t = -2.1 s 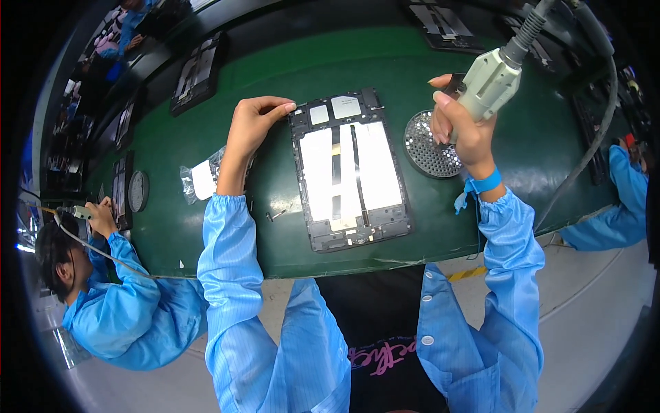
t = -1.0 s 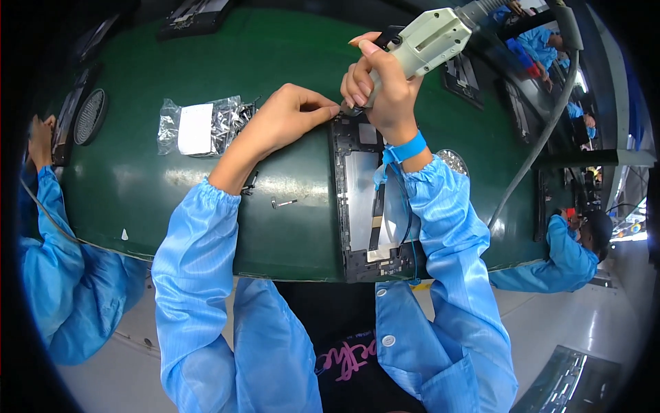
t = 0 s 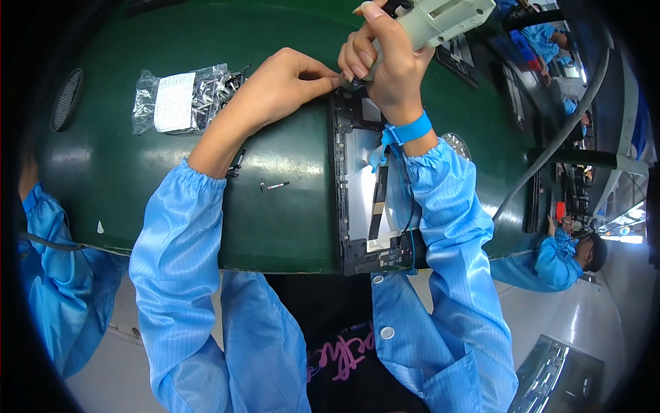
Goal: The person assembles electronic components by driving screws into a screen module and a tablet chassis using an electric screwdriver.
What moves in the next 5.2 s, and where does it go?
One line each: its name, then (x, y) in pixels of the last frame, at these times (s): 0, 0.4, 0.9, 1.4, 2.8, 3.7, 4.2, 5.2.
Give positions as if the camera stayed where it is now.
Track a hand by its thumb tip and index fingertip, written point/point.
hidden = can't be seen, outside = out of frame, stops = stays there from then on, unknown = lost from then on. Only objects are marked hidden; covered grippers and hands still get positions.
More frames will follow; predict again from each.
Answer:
pale green electric screwdriver: (441, 18) (438, 19) (425, 26) (546, 93) (510, 149) (526, 159) stops
black tablet chassis with silver panels: (377, 186) (377, 186) (377, 186) (379, 55) outside stops
black tablet chassis with silver panels: (458, 56) (458, 56) (458, 56) (458, 56) (434, 15) (364, 176) stops
small flex cable part: (274, 186) (274, 186) (274, 186) (274, 186) (274, 186) (274, 186) (313, 69) (323, 75)
left hand: (336, 85)/(333, 82) (336, 85)/(334, 82) (379, 275)/(368, 211) (335, 113)/(327, 66) (428, 15)/outside (272, 195)/(272, 173) (311, 65)/(295, 67) (316, 78)/(307, 71)
right hand: (369, 10)/(363, 6) (368, 8)/(363, 9) (365, 19)/(365, 41) (512, 73)/(503, 68) (490, 139)/(493, 131) (498, 143)/(495, 128) (498, 145)/(496, 131) (498, 149)/(497, 131)

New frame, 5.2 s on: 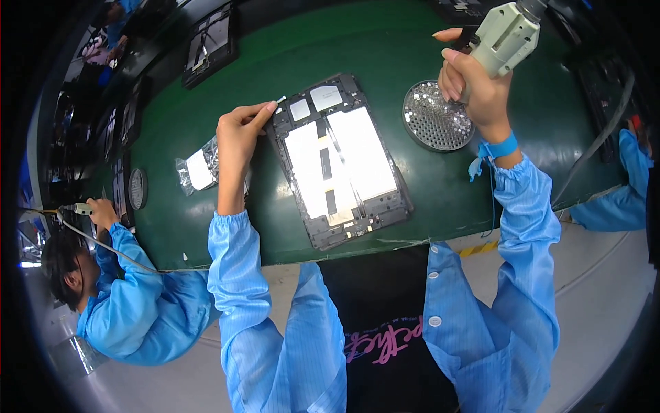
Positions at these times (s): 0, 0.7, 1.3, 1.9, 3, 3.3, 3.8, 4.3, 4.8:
pale green electric screwdriver: (503, 41) (503, 39) (451, 0) (458, 27) outside (257, 9) (244, 33) stops
small flex cable part: (280, 100) (279, 101) (293, 105) (289, 109) (293, 107) (297, 107) hidden hidden hidden
left hand: (273, 107)/(270, 104) (275, 107)/(273, 105) (281, 109)/(284, 104) stops
right hand: (452, 52)/(438, 35) (452, 51)/(437, 34) (396, 20)/(386, 17) (409, 41)/(399, 43) (362, 22)/(347, 22) (231, 52)/(231, 57) (226, 76)/(228, 73) (231, 71)/(232, 76) (223, 69)/(232, 80)

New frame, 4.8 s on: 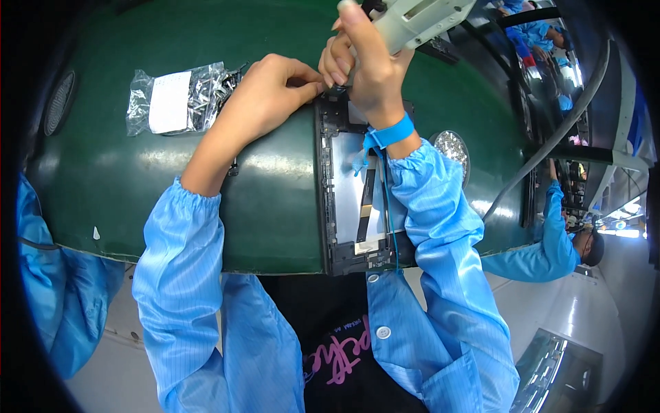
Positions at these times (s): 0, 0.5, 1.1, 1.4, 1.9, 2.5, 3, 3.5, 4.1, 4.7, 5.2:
pale green electric screwdriver: (423, 18) (412, 28) (392, 15) (387, 9) outside outside outside outside (549, 149) (542, 162) (543, 166)
black tablet chassis with silver panels: (363, 186) (363, 186) (363, 186) (363, 186) (363, 186) (363, 186) (363, 186) (332, 159) (404, 59) outside outside
black tablet chassis with silver panels: (472, 30) (472, 30) (472, 30) (472, 30) (472, 30) (472, 30) (472, 30) (472, 30) (472, 30) (472, 30) outside
left hand: (319, 91)/(317, 83) (310, 91)/(308, 87) (307, 90)/(302, 90) (301, 91)/(297, 90) (297, 84)/(295, 85) (295, 85)/(291, 83) (284, 79)/(277, 74) (303, 238)/(314, 188) (382, 99)/(395, 64) outside outside
right hand: (359, 11)/(334, 25) (425, 21)/(384, 12) (469, 46)/(311, 7) (456, 35)/outside (292, 27)/(301, 15) (313, 17)/(312, 28) (301, 21)/(306, 28) (412, 8)/(396, 4) (536, 132)/(533, 123) (533, 157)/(528, 132) (522, 147)/(523, 142)

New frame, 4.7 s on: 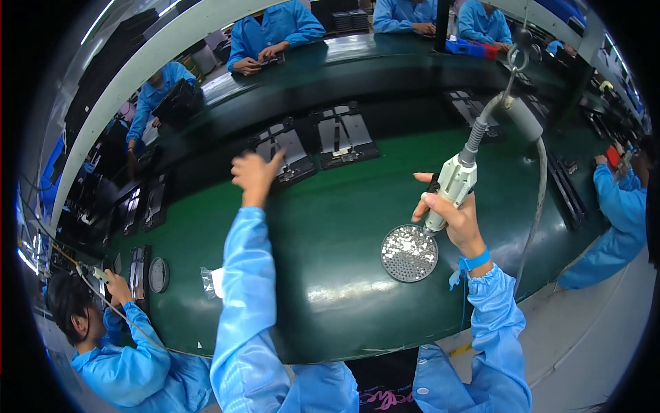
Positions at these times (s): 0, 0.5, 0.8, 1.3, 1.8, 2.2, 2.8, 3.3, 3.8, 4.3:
pale green electric screwdriver: (454, 183) (458, 185) (459, 182) (435, 190) (421, 196) (421, 193) (421, 193) (413, 191) (427, 196) (414, 193)
black tablet chassis with silver panels: (285, 151) (268, 146) (313, 262) (333, 291) stops
small flex cable part: hidden hidden hidden (249, 315) (259, 270) (271, 231) (276, 231) (280, 231) (296, 235) (294, 236)
left hand: (282, 152)/(250, 160) (253, 146)/(242, 144) (301, 271)/(270, 248) (247, 325)/(244, 317) (239, 257)/(238, 245) (266, 235)/(269, 228) (268, 238)/(268, 227) (273, 238)/(274, 233) (289, 239)/(290, 235) (290, 238)/(292, 236)
right hand: (430, 193)/(423, 176) (422, 194)/(424, 188) (425, 191)/(421, 187) (424, 206)/(392, 201) (452, 192)/(382, 211) (386, 206)/(382, 211) (386, 207)/(381, 209) (380, 207)/(375, 212) (395, 206)/(384, 195) (382, 205)/(377, 208)

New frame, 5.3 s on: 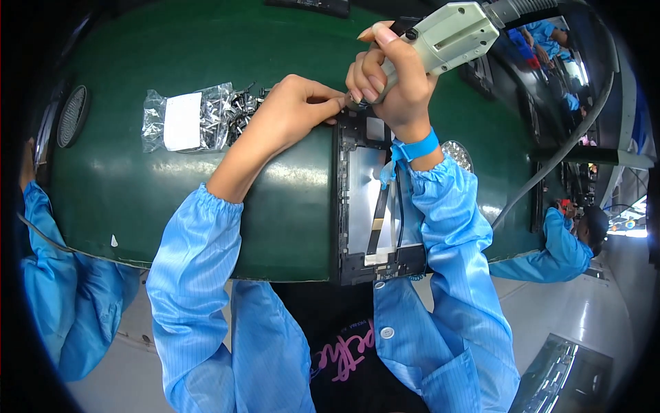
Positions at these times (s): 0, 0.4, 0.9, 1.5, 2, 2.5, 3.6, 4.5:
pale green electric screwdriver: (445, 40) (456, 42) (504, 62) (502, 59) (500, 59) (489, 63) (485, 43) (479, 61)
left hand: (344, 104)/(344, 102) (343, 106)/(344, 100) (365, 131)/(358, 110) (362, 122)/(359, 110) (354, 116)/(357, 106) (347, 113)/(349, 111) (334, 104)/(337, 96) (342, 121)/(339, 112)
right hand: (382, 30)/(360, 37) (395, 32)/(370, 39) (440, 31)/(412, 32) (434, 32)/(415, 32) (437, 31)/(417, 31) (443, 36)/(413, 32) (444, 33)/(427, 51) (443, 35)/(427, 41)

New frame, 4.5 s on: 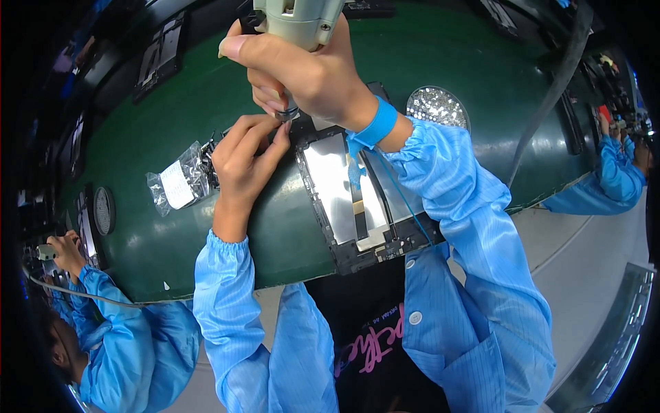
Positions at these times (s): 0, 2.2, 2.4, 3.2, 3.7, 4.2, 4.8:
pale green electric screwdriver: (299, 15) (306, 18) (303, 23) (308, 16) (301, 14) (291, 50) (287, 25)
left hand: (287, 129)/(276, 124) (280, 104)/(284, 102) (286, 107)/(289, 108) (288, 107)/(292, 106) (291, 105)/(291, 106) (289, 107)/(291, 105) (334, 207)/(309, 181)
right hand: (235, 37)/(235, 50) (250, 48)/(245, 55) (249, 49)/(245, 56) (255, 43)/(250, 52) (248, 42)/(244, 51) (233, 55)/(247, 68) (236, 60)/(248, 67)

